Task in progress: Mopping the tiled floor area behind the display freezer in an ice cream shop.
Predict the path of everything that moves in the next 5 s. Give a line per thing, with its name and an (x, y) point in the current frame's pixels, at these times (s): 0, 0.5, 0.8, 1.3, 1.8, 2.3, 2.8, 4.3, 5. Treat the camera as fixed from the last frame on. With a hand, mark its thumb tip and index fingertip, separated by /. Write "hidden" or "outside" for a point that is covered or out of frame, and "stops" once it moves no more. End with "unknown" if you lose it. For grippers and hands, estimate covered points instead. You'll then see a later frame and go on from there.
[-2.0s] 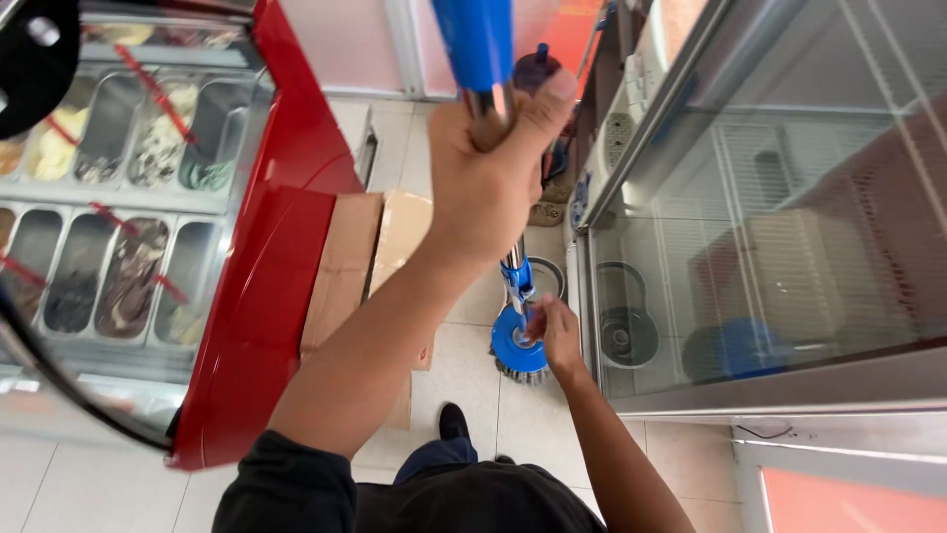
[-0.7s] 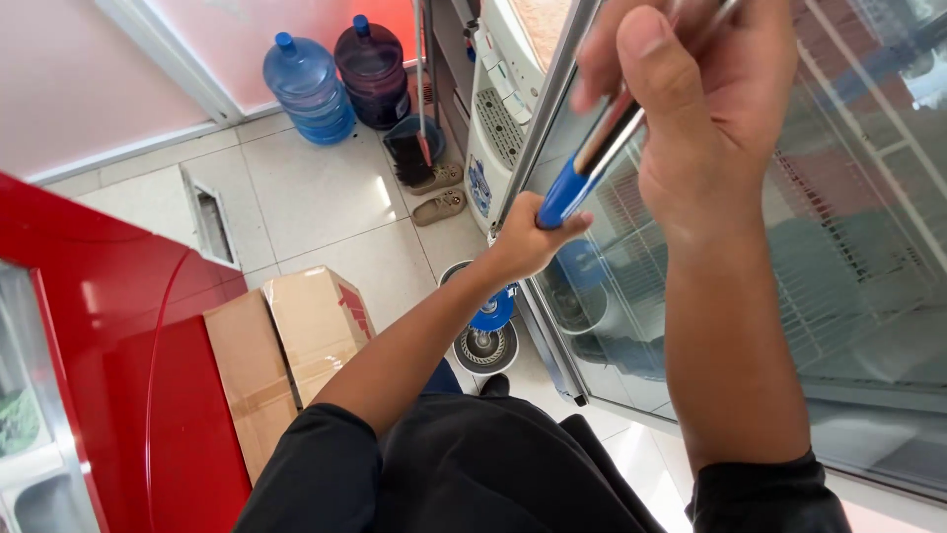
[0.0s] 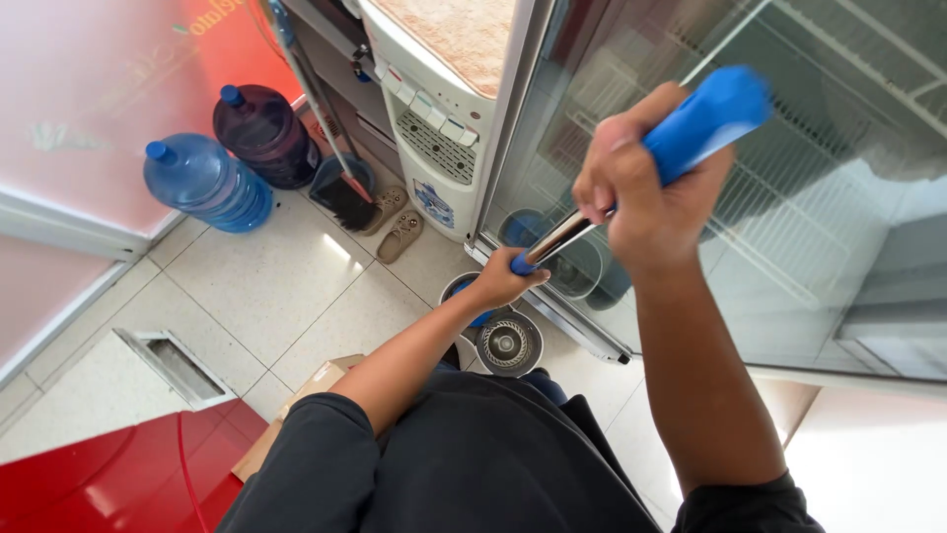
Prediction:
blue spin mop with steel handle: (527, 262) (545, 273) (545, 287) (543, 293) (541, 297) (540, 297) (527, 293) (490, 318) (539, 345)
left hand: (549, 274)/(521, 278) (568, 282)/(543, 287) (575, 292)/(536, 298) (565, 297)/(542, 303) (554, 297)/(533, 306) (551, 299)/(529, 304) (542, 295)/(521, 303) (562, 333)/(543, 335) (575, 360)/(594, 359)
right hand: (605, 144)/(616, 158) (595, 199)/(597, 259) (562, 255)/(588, 300) (555, 276)/(601, 325) (553, 278)/(589, 322) (552, 274)/(586, 317) (537, 274)/(572, 311) (479, 315)/(492, 329) (531, 330)/(551, 362)

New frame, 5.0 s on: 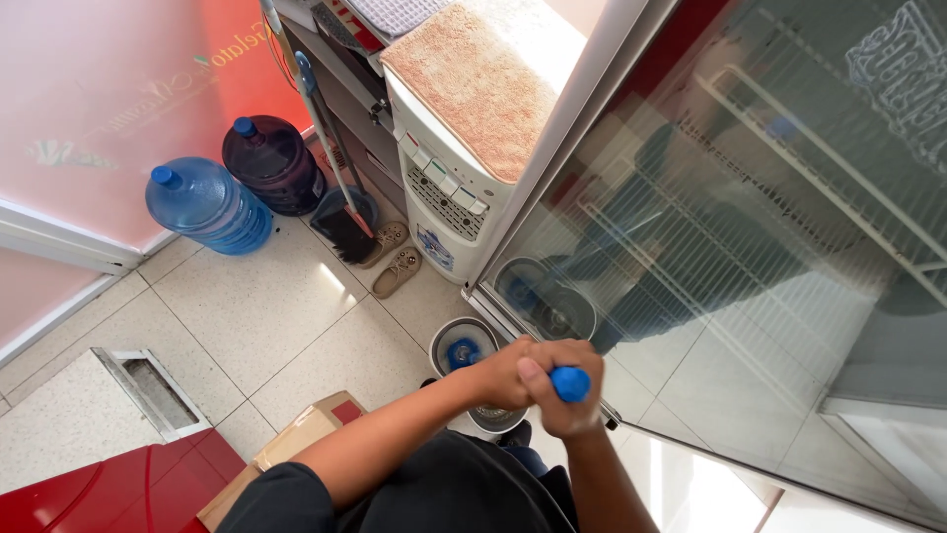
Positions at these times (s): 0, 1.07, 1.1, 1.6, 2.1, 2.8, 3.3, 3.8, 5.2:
blue spin mop with steel handle: (525, 373) (479, 373) (478, 373) (502, 359) (533, 339) (607, 386) (607, 378) (602, 389) (558, 367)
left hand: (555, 388)/(574, 387) (505, 379)/(512, 385) (503, 382)/(509, 390) (505, 376)/(497, 370) (536, 348)/(527, 349) (605, 397)/(571, 390) (597, 385)/(577, 386) (601, 395)/(577, 396) (565, 375)/(550, 376)
right hand: (524, 360)/(541, 391) (472, 363)/(481, 379) (470, 366)/(478, 381) (505, 351)/(511, 369) (649, 293)/(647, 347) outside (837, 362)/outside outside (617, 346)/(616, 384)

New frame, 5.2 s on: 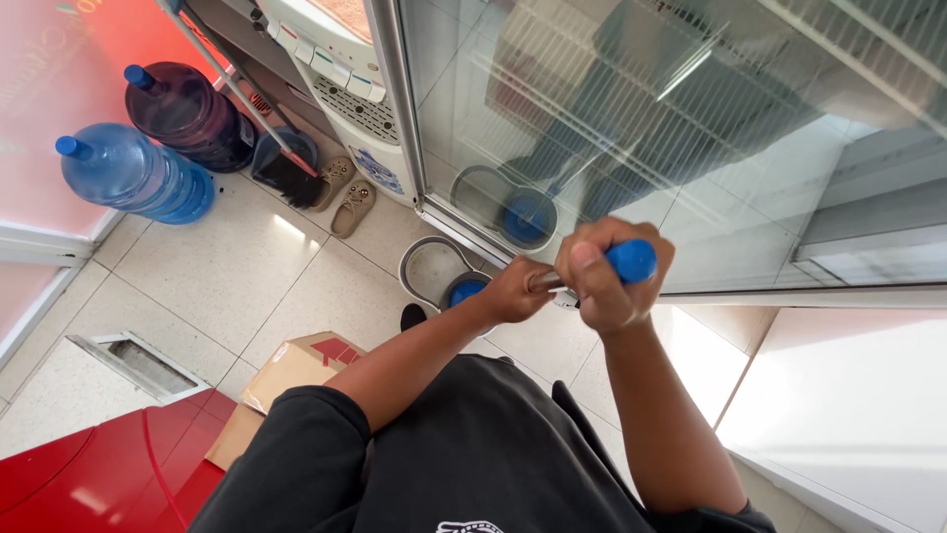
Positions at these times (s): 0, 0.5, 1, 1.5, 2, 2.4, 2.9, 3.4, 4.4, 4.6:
blue spin mop with steel handle: (539, 281) (479, 336) (572, 319) (521, 305) (584, 318) (499, 297) (575, 315) (498, 296) (465, 300) (469, 290)
left hand: (556, 292)/(540, 295) (485, 340)/(490, 340) (625, 344)/(607, 336) (534, 313)/(535, 309) (607, 337)/(642, 338) (510, 305)/(518, 292) (605, 346)/(631, 318) (515, 302)/(522, 281) (484, 300)/(473, 311) (489, 300)/(473, 304)
right hand: (579, 243)/(585, 282) (468, 337)/(480, 354) (550, 299)/(580, 346) (515, 293)/(526, 315) (574, 305)/(597, 339) (484, 286)/(500, 306) (573, 290)/(596, 335) (485, 278)/(501, 299) (447, 290)/(466, 306) (449, 257)/(465, 276)

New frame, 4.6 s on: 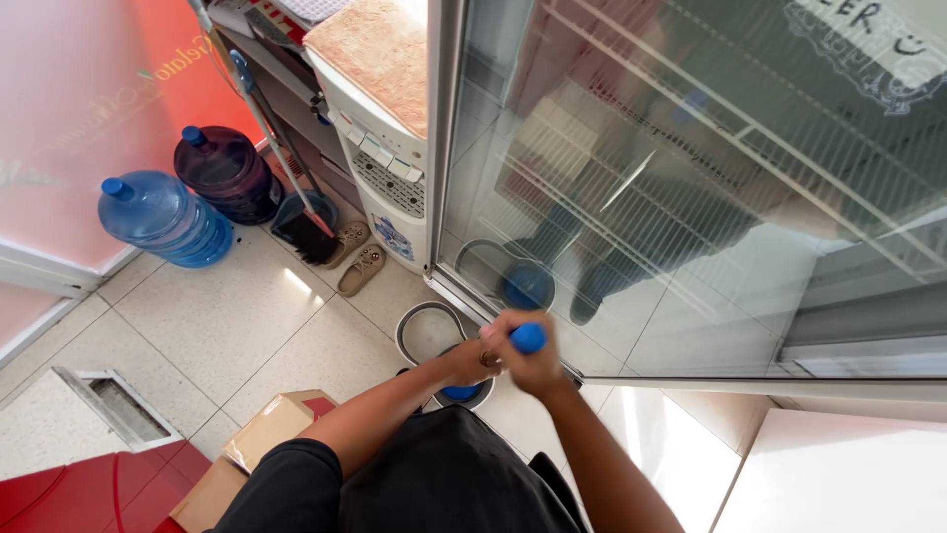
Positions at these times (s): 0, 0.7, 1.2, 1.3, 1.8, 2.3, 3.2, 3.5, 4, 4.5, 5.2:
blue spin mop with steel handle: (491, 358) (446, 345) (352, 309) (309, 297) outside outside outside outside outside outside hidden
left hand: (507, 368)/(491, 370) (489, 360)/(474, 366) (441, 331)/(407, 333) (418, 316)/(384, 320) (179, 239)/(160, 247) outside outside outside outside outside outside
right hand: (481, 329)/(494, 348) (447, 253)/(457, 305) (247, 141)/(265, 197) (134, 93)/(204, 141) outside outside outside outside outside unknown

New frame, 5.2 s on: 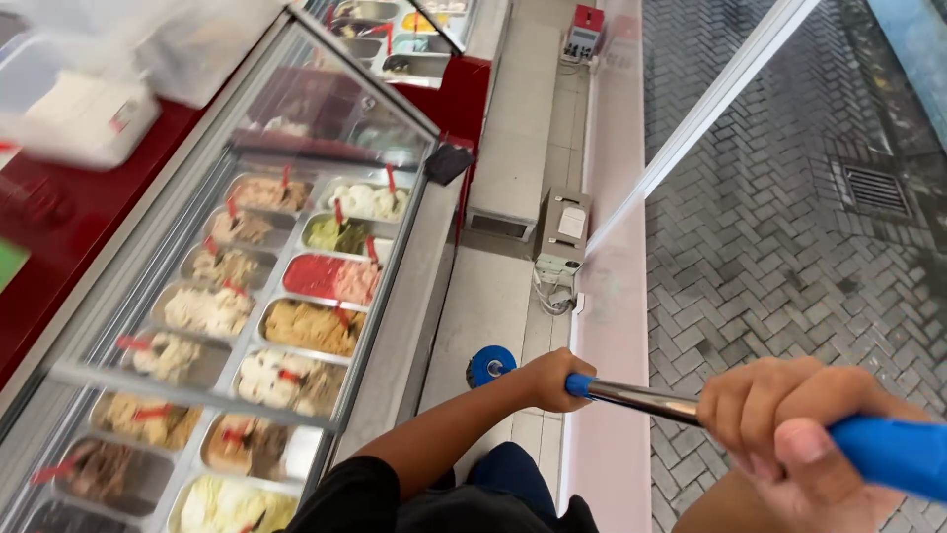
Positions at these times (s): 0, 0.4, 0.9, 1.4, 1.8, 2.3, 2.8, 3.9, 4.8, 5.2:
blue spin mop with steel handle: (582, 386) (592, 280) (574, 188) (563, 130) (560, 88) (567, 64) (571, 60) (574, 81) (559, 97) (572, 99)
left hand: (588, 399)/(572, 395) (598, 313)/(582, 316) (586, 229)/(566, 242) (577, 190)/(561, 193) (569, 149)/(557, 156) (571, 124)/(560, 129) (578, 115)/(569, 116) (574, 134)/(565, 136) (555, 149)/(551, 149) (573, 156)/(566, 155)
right hand: (788, 432)/(783, 449) (740, 267)/(740, 300) (665, 122)/(672, 146) (599, 49)/(613, 70) (586, 5)/(600, 17) outside outside/(592, 5) (598, 22)/(606, 29) (571, 41)/(577, 54) (601, 31)/(610, 44)

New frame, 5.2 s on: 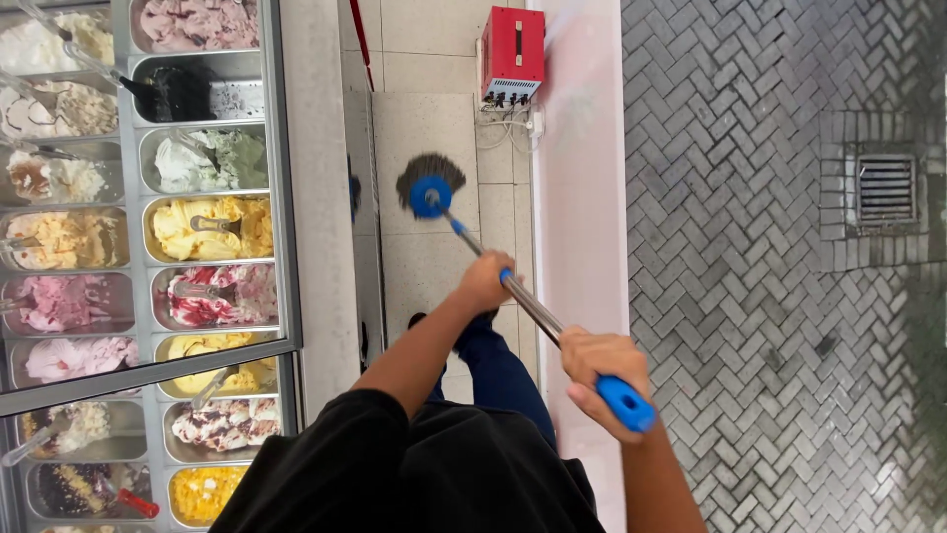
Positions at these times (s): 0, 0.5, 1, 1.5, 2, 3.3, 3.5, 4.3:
blue spin mop with steel handle: (507, 277) (459, 326) (467, 260) (484, 406) (437, 308) (434, 354) (453, 359) outside
left hand: (521, 280)/(508, 285) (478, 319)/(458, 328) (472, 259)/(463, 253) (496, 387)/(476, 393) (436, 294)/(442, 290) (439, 336)/(441, 329) (461, 336)/(459, 328) (524, 495)/(522, 499)
right hand: (567, 390)/(588, 401) (464, 487)/(494, 486) (486, 382)/(511, 387) outside (432, 469)/(447, 471) (394, 526)/(419, 517) outside outside

